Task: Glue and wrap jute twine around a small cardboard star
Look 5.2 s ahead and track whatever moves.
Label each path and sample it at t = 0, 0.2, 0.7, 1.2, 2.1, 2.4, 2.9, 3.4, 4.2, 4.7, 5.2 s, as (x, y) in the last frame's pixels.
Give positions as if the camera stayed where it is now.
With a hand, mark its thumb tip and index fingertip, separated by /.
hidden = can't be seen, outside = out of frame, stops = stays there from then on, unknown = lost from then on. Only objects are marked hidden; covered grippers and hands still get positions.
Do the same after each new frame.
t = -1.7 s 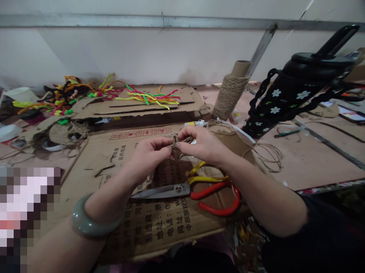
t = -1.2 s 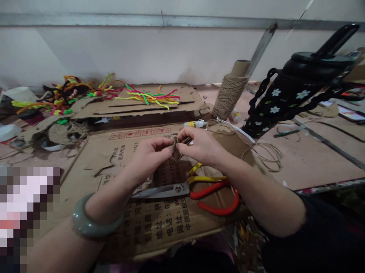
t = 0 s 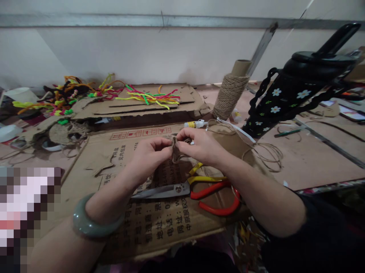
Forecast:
small twine-wrapped cardboard star: (175, 149) (176, 150) (176, 150) (176, 150) (176, 150) (176, 150) (176, 150) (174, 145) (174, 146) (170, 143) (174, 145)
left hand: (179, 150)/(179, 148) (178, 151)/(178, 149) (178, 151)/(180, 149) (179, 151)/(180, 149) (178, 152)/(180, 149) (179, 153)/(180, 150) (179, 152)/(179, 150) (175, 148)/(177, 146) (177, 146)/(174, 142) (170, 138)/(164, 136) (176, 144)/(170, 141)
right hand: (177, 145)/(176, 145) (177, 145)/(177, 145) (179, 146)/(178, 146) (179, 146)/(178, 145) (178, 146)/(177, 146) (178, 146)/(177, 145) (179, 146)/(178, 145) (177, 135)/(175, 137) (178, 143)/(174, 146) (178, 141)/(177, 140) (180, 137)/(181, 139)

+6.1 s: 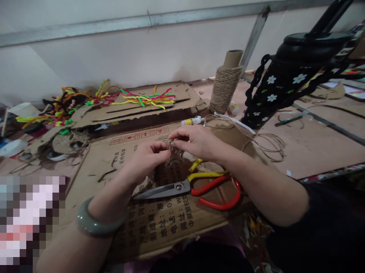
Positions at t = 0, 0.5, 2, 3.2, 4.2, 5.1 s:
small twine-wrapped cardboard star: (173, 149) (168, 145) (168, 145) (171, 145) (171, 145) (174, 139)
left hand: (175, 154)/(174, 155) (171, 145)/(166, 147) (169, 142)/(164, 149) (173, 145)/(171, 148) (172, 148)/(173, 145) (151, 129)/(153, 132)
right hand: (172, 143)/(168, 142) (173, 138)/(173, 140) (174, 140)/(174, 140) (177, 142)/(170, 137) (179, 140)/(171, 137) (181, 134)/(174, 130)

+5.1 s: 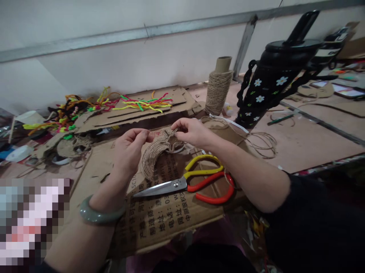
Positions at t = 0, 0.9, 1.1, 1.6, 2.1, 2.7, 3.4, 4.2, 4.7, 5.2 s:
small twine-wrapped cardboard star: (171, 140) (152, 151) (153, 162) (142, 159) (149, 147) (145, 133) (151, 136) stops
left hand: (149, 131)/(150, 134) (132, 153)/(131, 157) (129, 160)/(130, 166) (120, 159)/(124, 166) (110, 154)/(113, 162) (121, 121)/(125, 133) (140, 137)/(136, 141) (143, 137)/(138, 142) (145, 139)/(138, 144) (146, 138)/(140, 144)
right hand: (177, 135)/(171, 132) (162, 147)/(156, 140) (162, 156)/(159, 150) (150, 155)/(147, 150) (156, 144)/(155, 138) (153, 129)/(152, 125) (158, 133)/(156, 127) stops

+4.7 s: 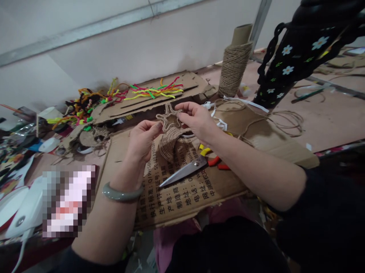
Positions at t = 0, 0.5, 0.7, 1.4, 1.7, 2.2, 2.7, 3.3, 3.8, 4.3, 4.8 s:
small twine-wrapped cardboard star: (170, 120) (170, 120) (170, 119) (170, 119) (171, 119) (170, 119) (170, 119) (170, 118) (171, 118) (170, 119) (167, 129)
left hand: (165, 122)/(157, 128) (165, 121)/(159, 128) (151, 114)/(159, 127) (164, 120)/(160, 130) (163, 121)/(160, 125) (158, 129)/(160, 124) (163, 123)/(163, 124) (150, 114)/(152, 133) (155, 118)/(162, 124) (165, 122)/(157, 128) (155, 115)/(160, 125)
right hand: (177, 115)/(175, 109) (177, 115)/(175, 109) (177, 115)/(175, 110) (177, 115)/(176, 109) (177, 114)/(175, 108) (178, 115)/(176, 108) (177, 115)/(176, 109) (177, 114)/(176, 108) (178, 114)/(176, 108) (178, 115)/(176, 108) (174, 124)/(170, 119)

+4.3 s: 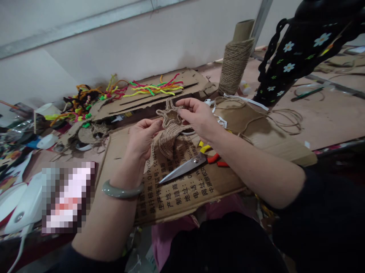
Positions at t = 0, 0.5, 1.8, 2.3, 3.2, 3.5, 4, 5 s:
small twine-wrapped cardboard star: (170, 116) (167, 126) (170, 131) (171, 130) (167, 129) (166, 128) (168, 128) (170, 130)
left hand: (164, 119)/(157, 125) (155, 112)/(160, 122) (172, 133)/(172, 131) (168, 129)/(167, 130) (169, 126)/(168, 128) (168, 126)/(168, 128) (170, 126)/(170, 127) (170, 131)/(168, 132)
right hand: (178, 112)/(175, 105) (173, 121)/(170, 116) (174, 125)/(168, 120) (175, 121)/(172, 123) (171, 125)/(171, 127) (170, 125)/(169, 127) (173, 123)/(169, 119) (170, 122)/(171, 122)

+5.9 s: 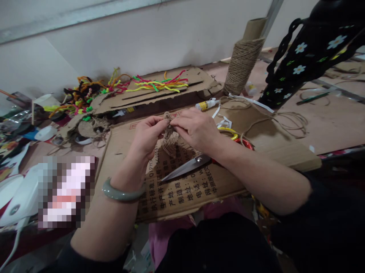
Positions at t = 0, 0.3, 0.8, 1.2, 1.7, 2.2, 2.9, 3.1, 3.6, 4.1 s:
small twine-wrapped cardboard star: (168, 124) (168, 124) (169, 123) (171, 124) (175, 125) (177, 129) (172, 125) (170, 123) stops
left hand: (172, 121)/(168, 124) (172, 120)/(168, 124) (170, 120)/(165, 123) (171, 120)/(167, 122) (174, 116)/(173, 123) (181, 133)/(177, 136) (172, 120)/(169, 125) (170, 119)/(168, 124) (170, 119)/(166, 123) (170, 118)/(166, 121)
right hand: (175, 126)/(172, 127) (175, 125)/(173, 126) (178, 121)/(176, 124) (179, 120)/(179, 115) (180, 122)/(176, 118) (183, 131)/(174, 120) (181, 120)/(176, 122) (177, 124)/(172, 126) (176, 125)/(173, 122) (173, 125)/(170, 124)

